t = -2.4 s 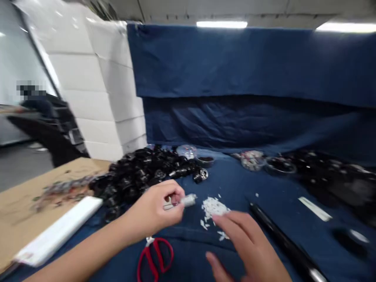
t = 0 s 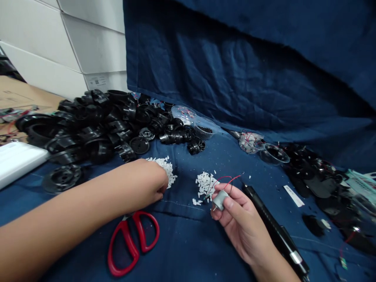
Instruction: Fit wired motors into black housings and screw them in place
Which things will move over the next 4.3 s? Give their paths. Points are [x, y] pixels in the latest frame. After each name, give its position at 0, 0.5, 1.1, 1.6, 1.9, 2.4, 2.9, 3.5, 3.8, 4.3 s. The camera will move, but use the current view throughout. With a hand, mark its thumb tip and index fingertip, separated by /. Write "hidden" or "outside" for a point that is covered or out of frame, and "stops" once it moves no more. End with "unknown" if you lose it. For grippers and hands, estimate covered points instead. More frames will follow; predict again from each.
small silver motor with red and black wires: [221, 200] [225, 191] [219, 222] [226, 224] [240, 211] [212, 231] [210, 235] [208, 237] stops
left hand: [155, 192]/[156, 198] [169, 200]/[169, 203] [197, 238]/[197, 239] [199, 236]/[197, 238] [202, 232]/[201, 237] [200, 240]/[194, 243] [200, 241]/[194, 242] [200, 242]/[192, 248] [200, 242]/[191, 246] [199, 240]/[190, 245]
right hand: [224, 197]/[216, 186] [228, 193]/[225, 183] [219, 228]/[218, 214] [227, 235]/[224, 217] [243, 213]/[238, 204] [212, 242]/[208, 223] [207, 247]/[207, 229] [203, 254]/[203, 234] [200, 252]/[201, 231] [201, 249]/[202, 240]

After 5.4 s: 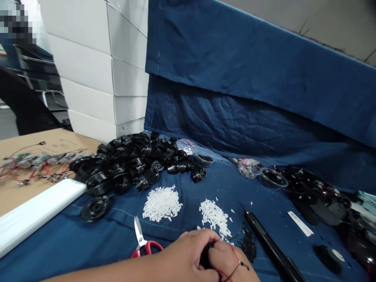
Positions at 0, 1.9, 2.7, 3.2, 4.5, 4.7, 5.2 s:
small silver motor with red and black wires: hidden [219, 255] [239, 209] [219, 217] [211, 227] [211, 229] [211, 236]
black cup-shaped plastic housing: hidden hidden [212, 194] [207, 211] [201, 224] [200, 226] [207, 232]
left hand: outside/[223, 252] [202, 213]/[202, 215] [220, 188]/[215, 194] [208, 195]/[210, 204] [197, 204]/[205, 212] [197, 210]/[208, 216] [203, 221]/[218, 229]
right hand: [206, 273]/[211, 276] [206, 241]/[216, 251] [241, 199]/[235, 202] [219, 227]/[221, 211] [209, 243]/[218, 226] [208, 242]/[216, 226] [206, 251]/[212, 232]

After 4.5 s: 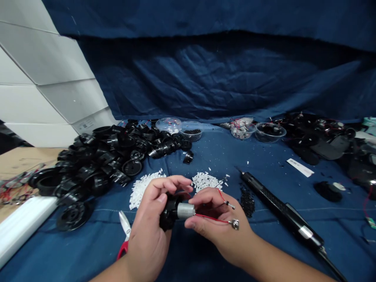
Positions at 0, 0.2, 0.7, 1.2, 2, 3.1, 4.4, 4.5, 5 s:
small silver motor with red and black wires: [186, 210] [186, 211] [187, 218] hidden hidden hidden hidden hidden hidden
black cup-shaped plastic housing: [170, 211] [170, 213] [176, 219] [179, 221] [183, 248] hidden [254, 231] stops
black electric screwdriver: [281, 210] [281, 210] [281, 210] [281, 210] [281, 210] [281, 210] [292, 200] [326, 210] outside
tiny white plastic shaft sleeve: hidden hidden hidden [177, 220] [181, 241] hidden [256, 231] stops
left hand: [167, 189]/[175, 196] [169, 195]/[179, 199] [174, 206]/[190, 211] [205, 276]/[182, 196] [210, 252]/[199, 226] unknown
right hand: [185, 226]/[192, 207] [185, 226]/[190, 208] [184, 234]/[186, 215] [195, 228]/[192, 202] [181, 241]/[174, 226] [315, 273]/[302, 253] [362, 281]/[325, 263] outside/[338, 245] outside

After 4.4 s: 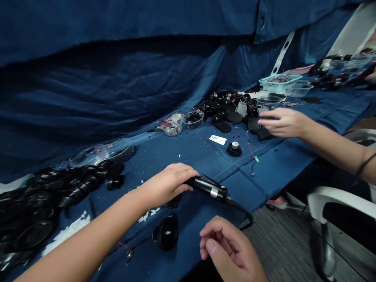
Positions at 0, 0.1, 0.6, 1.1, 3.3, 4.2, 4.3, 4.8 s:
black electric screwdriver: [197, 183] [206, 184] [236, 195] [232, 192] [232, 206] [224, 212] stops
left hand: [192, 187]/[202, 179] [195, 191]/[206, 177] [162, 189]/[162, 189] [167, 207]/[168, 209] [177, 253]/[178, 214] [180, 251]/[179, 218] [179, 251]/[179, 218] [181, 247]/[179, 217]
right hand: [212, 234]/[203, 231] [216, 230]/[207, 211] [248, 188]/[236, 182] [246, 186]/[236, 182] [254, 199]/[232, 193] [239, 207]/[227, 201] stops

